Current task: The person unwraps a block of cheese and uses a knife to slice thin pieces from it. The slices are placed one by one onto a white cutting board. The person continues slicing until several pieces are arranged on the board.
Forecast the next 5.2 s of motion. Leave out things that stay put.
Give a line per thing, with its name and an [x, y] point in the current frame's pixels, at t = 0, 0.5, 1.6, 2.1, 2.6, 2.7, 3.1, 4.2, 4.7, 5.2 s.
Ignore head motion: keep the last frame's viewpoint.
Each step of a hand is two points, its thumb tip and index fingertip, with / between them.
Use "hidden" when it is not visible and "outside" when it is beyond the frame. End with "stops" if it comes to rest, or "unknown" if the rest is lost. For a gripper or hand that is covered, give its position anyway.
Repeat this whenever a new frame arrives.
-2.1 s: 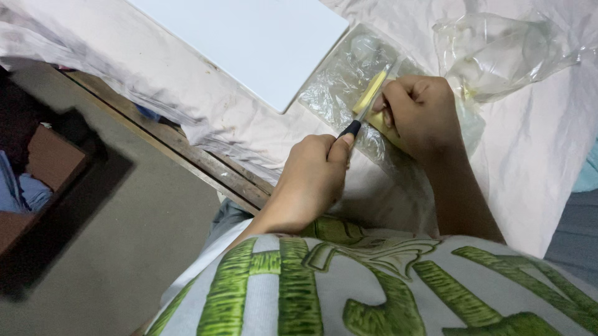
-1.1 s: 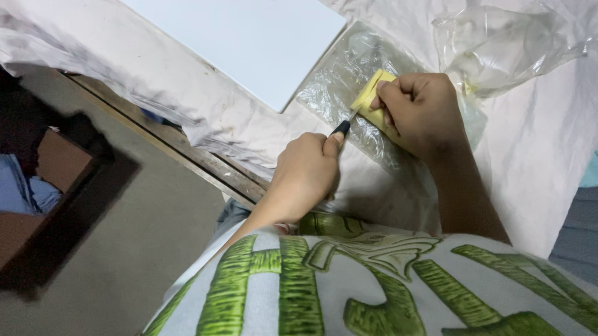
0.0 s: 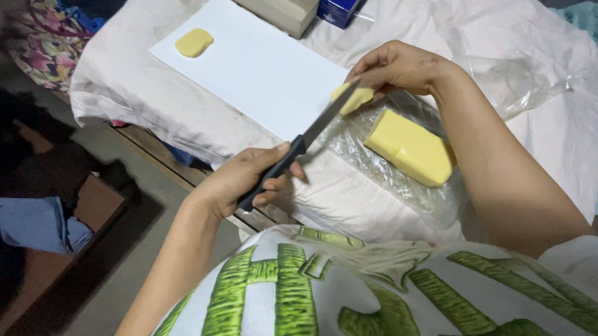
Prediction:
black-handled kitchen knife: [303, 141] [237, 117] [201, 87] [279, 88] [355, 97] [363, 97] [374, 105] [388, 134] stops
thin yellow cheese slice: [351, 96] [298, 69] [238, 45] [232, 43] stops
left hand: [284, 145]/[297, 175] [218, 125]/[243, 143] [182, 95]/[215, 113] [272, 97]/[284, 124] [352, 113]/[333, 120] [361, 114]/[341, 120] [373, 120]/[355, 128] [382, 147]/[372, 176] stops
right hand: [357, 83]/[350, 84] [306, 54]/[300, 61] [249, 44]/[252, 26] [349, 3]/[327, 38] [410, 61]/[400, 71] [414, 68]/[405, 77] [433, 78]/[415, 97] [420, 100]/[408, 113] stops

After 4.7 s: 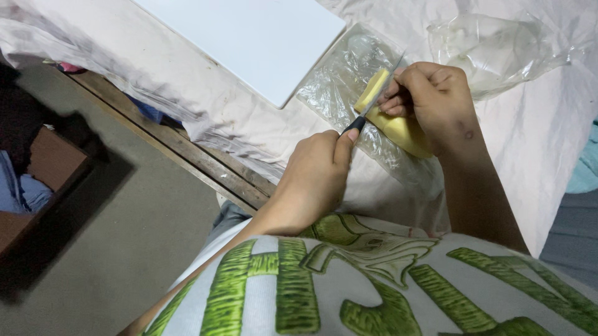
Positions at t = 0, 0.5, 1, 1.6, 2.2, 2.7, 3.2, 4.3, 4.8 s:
black-handled kitchen knife: [363, 115] [361, 115] [359, 118] [356, 120] [351, 122] [349, 130] [340, 139] [142, 81] [131, 59]
thin yellow cheese slice: hidden hidden hidden hidden [369, 97] [369, 97] [359, 97] [230, 12] outside
left hand: [353, 132]/[338, 165] [353, 131]/[338, 166] [350, 132]/[337, 167] [347, 133]/[335, 167] [343, 132]/[329, 170] [343, 138]/[329, 175] [331, 146]/[321, 180] [117, 86]/[163, 119] [104, 64]/[155, 102]
right hand: [406, 71]/[391, 87] [402, 70]/[389, 88] [401, 78]/[390, 97] [396, 81]/[388, 101] [388, 84]/[390, 107] [384, 81]/[382, 65] [364, 83]/[356, 76] [244, 6]/outside [236, 5]/outside

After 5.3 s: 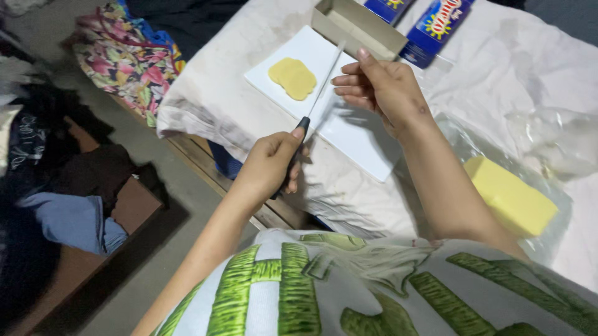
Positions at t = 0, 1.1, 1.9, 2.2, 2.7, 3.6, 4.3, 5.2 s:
black-handled kitchen knife: [305, 122] [388, 143] [414, 169] [415, 168] [417, 169] [413, 173] [409, 175] [402, 176]
left hand: [299, 132]/[304, 158] [388, 159]/[364, 166] [408, 181]/[391, 208] [410, 180]/[393, 211] [410, 181]/[393, 211] [406, 182]/[391, 212] [403, 184]/[387, 213] [398, 184]/[381, 220]
right hand: [365, 51]/[348, 74] [432, 120]/[419, 132] [450, 142]/[435, 158] [450, 141]/[436, 156] [451, 142]/[439, 157] [446, 148]/[434, 164] [440, 150]/[435, 168] [435, 139]/[429, 129]

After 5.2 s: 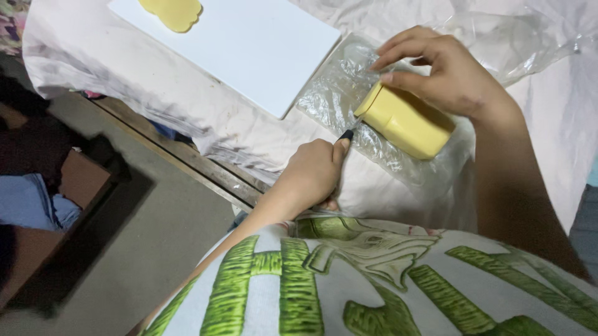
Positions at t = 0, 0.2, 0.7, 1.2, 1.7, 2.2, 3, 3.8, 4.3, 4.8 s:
black-handled kitchen knife: [351, 130] [346, 128] [309, 130] [189, 103] [140, 101] [193, 88] [278, 78] [361, 96] [373, 100] [374, 100]
thin yellow cheese slice: [367, 99] [367, 92] [341, 65] [247, 38] [210, 32] [186, 10] stops
left hand: [347, 139]/[333, 182] [339, 133]/[333, 171] [297, 135]/[298, 171] [172, 109]/[202, 145] [119, 107]/[161, 140] [184, 100]/[207, 133] [282, 99]/[259, 105] [359, 121]/[331, 125] [371, 122]/[344, 126] [371, 122]/[344, 126]
right hand: [382, 81]/[376, 69] [379, 86]/[364, 77] [351, 47]/[342, 44] [261, 19]/[252, 13] [219, 13]/[215, 6] outside [331, 48]/[324, 56] [413, 75]/[434, 79] [404, 93]/[403, 77] [400, 79]/[432, 76]

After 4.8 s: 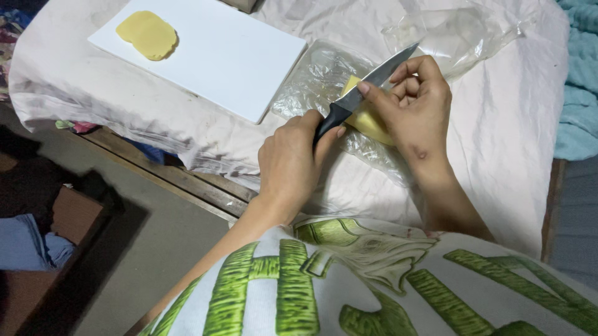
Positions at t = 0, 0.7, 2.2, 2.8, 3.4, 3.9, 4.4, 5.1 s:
black-handled kitchen knife: [342, 107] [342, 118] [344, 125] [343, 126] [342, 130] [339, 133] [335, 135] [316, 138]
thin yellow cheese slice: hidden hidden hidden hidden hidden [347, 105] [347, 105] [331, 94]
left hand: [342, 128]/[317, 134] [343, 136]/[326, 153] [339, 139]/[331, 171] [338, 140]/[330, 174] [336, 142]/[330, 178] [333, 144]/[327, 185] [332, 143]/[325, 190] [307, 143]/[306, 180]
right hand: [365, 85]/[393, 79] [403, 78]/[392, 106] [372, 85]/[362, 104] [370, 89]/[362, 108] [366, 97]/[360, 114] [365, 98]/[362, 117] [364, 78]/[361, 72] [338, 84]/[331, 80]

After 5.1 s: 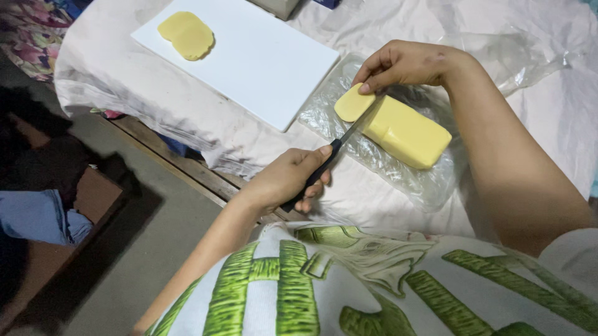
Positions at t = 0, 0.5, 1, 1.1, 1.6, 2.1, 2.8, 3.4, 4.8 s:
black-handled kitchen knife: [337, 143] [253, 121] [176, 97] [174, 97] [200, 98] [235, 101] [281, 119] [319, 127] [363, 133]
thin yellow cheese slice: [355, 103] [304, 71] [229, 63] [224, 62] [214, 61] stops
left hand: [327, 147]/[323, 182] [235, 128]/[254, 162] [158, 105]/[195, 134] [155, 106]/[193, 134] [195, 112]/[215, 140] [243, 120]/[222, 129] [286, 143]/[264, 149] [322, 149]/[299, 153] [365, 150]/[344, 161]
right hand: [362, 94]/[356, 90] [312, 56]/[305, 56] [237, 46]/[235, 42] [234, 44]/[232, 39] [246, 17]/[244, 32] [270, 56]/[265, 69] [322, 70]/[307, 71] [364, 83]/[355, 93] [396, 112]/[415, 85]

